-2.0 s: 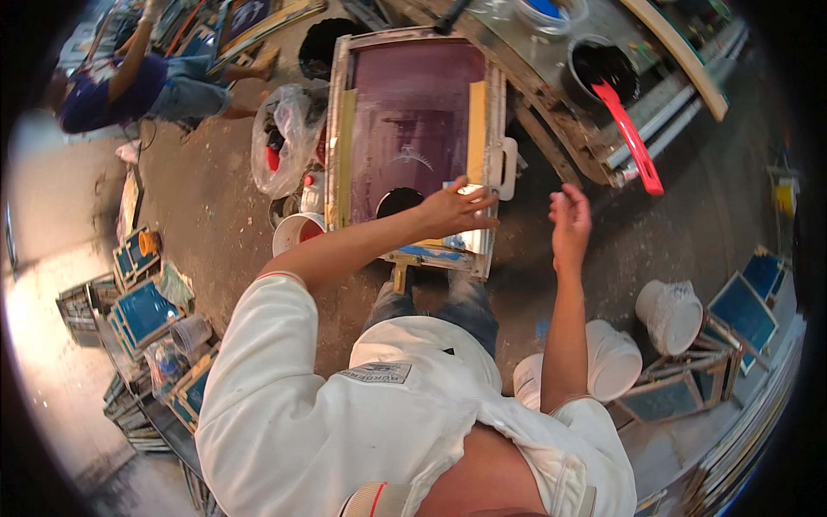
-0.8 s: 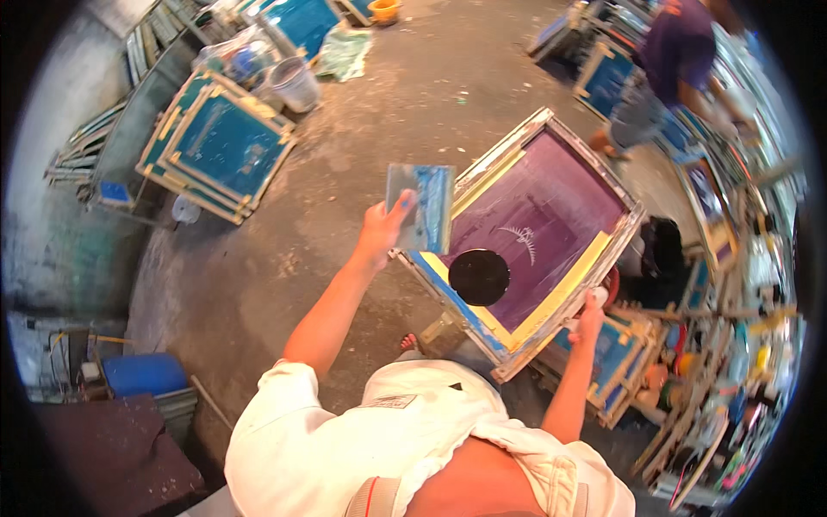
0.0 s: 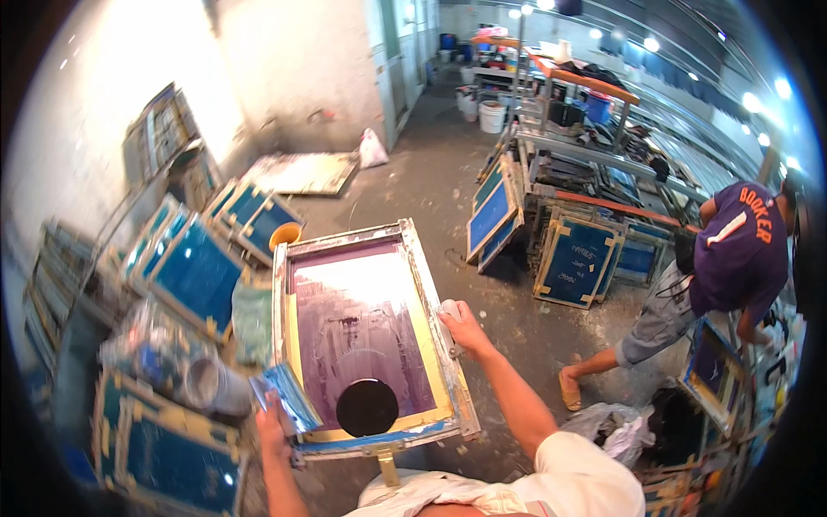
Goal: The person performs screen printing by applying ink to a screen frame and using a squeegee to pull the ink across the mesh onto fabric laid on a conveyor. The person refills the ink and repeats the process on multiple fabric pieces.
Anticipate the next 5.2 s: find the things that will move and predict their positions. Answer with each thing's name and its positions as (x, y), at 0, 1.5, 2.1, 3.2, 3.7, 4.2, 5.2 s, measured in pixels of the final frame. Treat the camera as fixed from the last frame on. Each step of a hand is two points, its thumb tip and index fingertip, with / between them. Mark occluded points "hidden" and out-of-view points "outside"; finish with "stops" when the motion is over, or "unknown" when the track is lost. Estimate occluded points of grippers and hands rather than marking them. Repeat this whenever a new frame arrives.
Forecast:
metal screen printing frame with purple mesh: (366, 336) (396, 132) (394, 100) (396, 80) (409, 72) (437, 67) (495, 78)
metal squeegee with blue blade: (286, 399) (350, 141) hidden (379, 82) (390, 73) (418, 64) (485, 73)
left hand: (267, 393)/(280, 396) (345, 135)/(350, 139) (374, 99)/(375, 105) (375, 80)/(377, 83) (387, 70)/(388, 74) (416, 61)/(418, 64) (483, 69)/(486, 73)
right hand: (439, 312)/(444, 306) (421, 121)/(426, 122) (408, 89)/(413, 89) (414, 77)/(416, 78) (424, 70)/(427, 71) (447, 67)/(450, 68) (497, 75)/(499, 77)

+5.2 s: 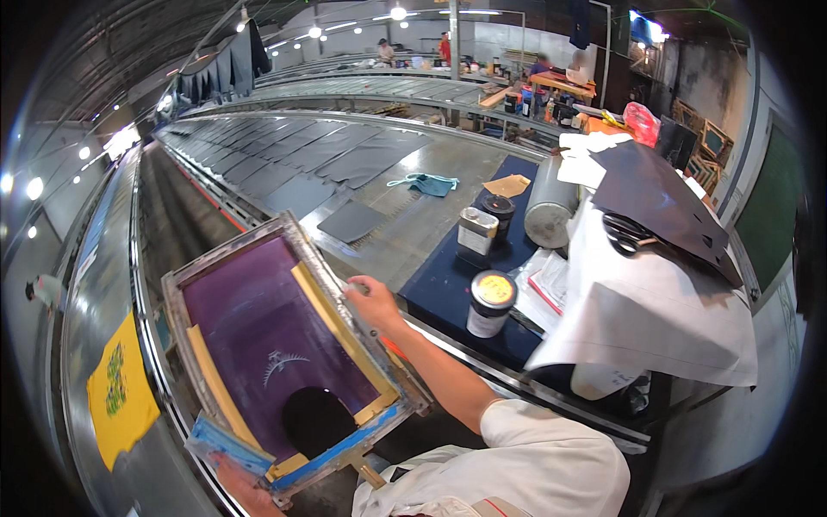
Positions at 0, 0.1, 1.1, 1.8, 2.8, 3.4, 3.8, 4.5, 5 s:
metal screen printing frame with purple mesh: (284, 352) (278, 323) (365, 216) (364, 220) (355, 237) (354, 230) (355, 233) (360, 228) (362, 232)
metal squeegee with blue blade: (230, 448) (212, 405) (307, 218) (304, 227) (311, 229) (333, 235) (327, 246) (332, 243) (335, 246)
left hand: (211, 466)/(214, 449) (188, 409)/(202, 397) (300, 211)/(310, 216) (297, 220)/(308, 224) (307, 235)/(303, 233) (325, 239)/(329, 235) (322, 243)/(331, 240) stops
right hand: (337, 292)/(342, 283) (345, 270)/(351, 262) (429, 233)/(437, 235) (420, 239)/(430, 240) (404, 237)/(417, 239) (399, 234)/(412, 237) (400, 240)/(416, 240) stops

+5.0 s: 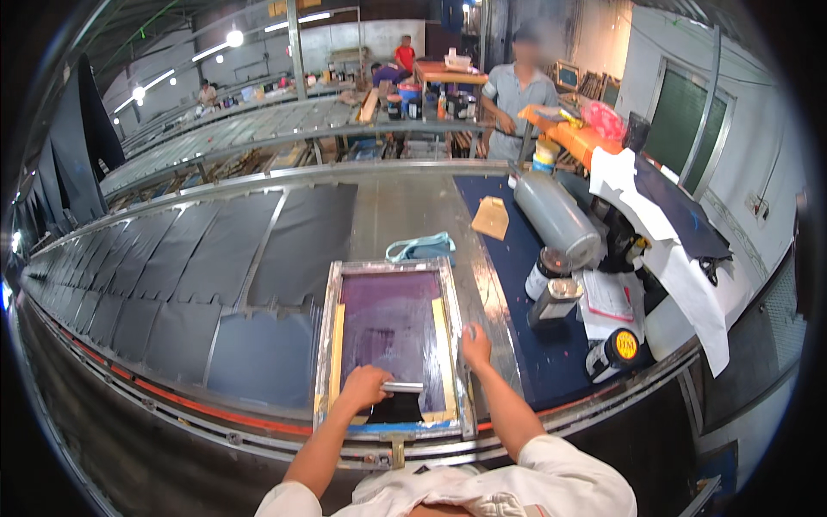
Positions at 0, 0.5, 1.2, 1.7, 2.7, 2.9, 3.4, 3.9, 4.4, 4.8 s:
metal squeegee with blue blade: (395, 386) (401, 391) (389, 378) (392, 424) (393, 397) (394, 362) (391, 362) (396, 323) (396, 344) (395, 385)
left hand: (388, 395)/(388, 385) (390, 395)/(394, 386) (378, 388)/(381, 379) (377, 430)/(386, 420) (375, 406)/(386, 390) (379, 371)/(386, 358) (378, 367)/(382, 355) (386, 332)/(383, 326) (387, 350)/(387, 344) (383, 388)/(387, 374)
right hand: (463, 330)/(469, 323) (470, 325)/(473, 322) (468, 322)/(468, 323) (467, 325)/(468, 324) (470, 329)/(468, 329) (470, 330)/(468, 332) (471, 332)/(473, 332) (407, 329)/(410, 323) (411, 348)/(409, 343) (415, 390)/(408, 377)

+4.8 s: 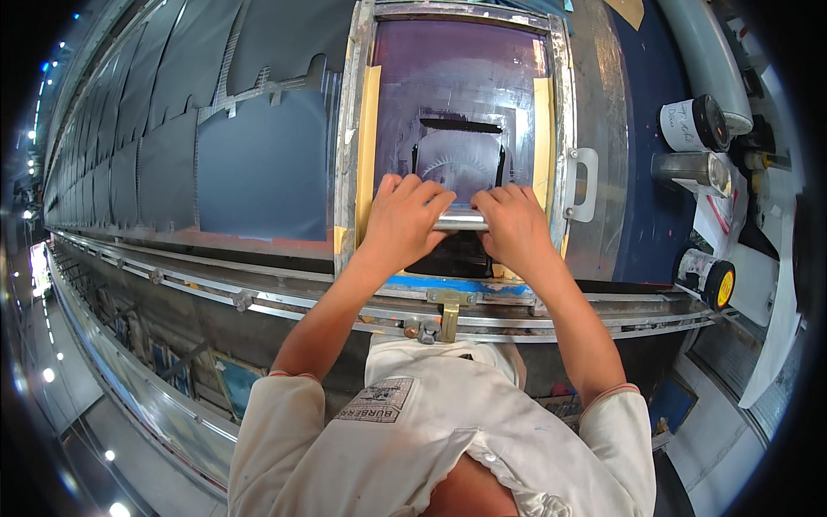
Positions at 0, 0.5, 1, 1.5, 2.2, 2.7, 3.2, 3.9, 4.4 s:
metal screen printing frame with purple mesh: (455, 153) (455, 153) (455, 153) (455, 153) (439, 132) (285, 136) (293, 147) (310, 145) (304, 149)
metal squeegee with blue blade: (460, 220) (469, 181) (469, 154) (465, 228) (433, 219) (258, 208) (265, 208) (264, 260) (269, 165)
left hand: (439, 222)/(449, 203) (444, 181)/(449, 172) (445, 161)/(452, 154) (447, 238)/(452, 220) (405, 225)/(404, 214) (252, 218)/(247, 211) (258, 220)/(254, 209) (252, 263)/(253, 251) (255, 170)/(254, 163)
right hand: (487, 229)/(482, 210) (491, 188)/(492, 175) (488, 166)/(491, 156) (608, 235)/(627, 218) (581, 113)/(578, 118) (365, 112)/(376, 118) (396, 113)/(380, 123) (390, 109)/(396, 113) (368, 115)/(387, 116)

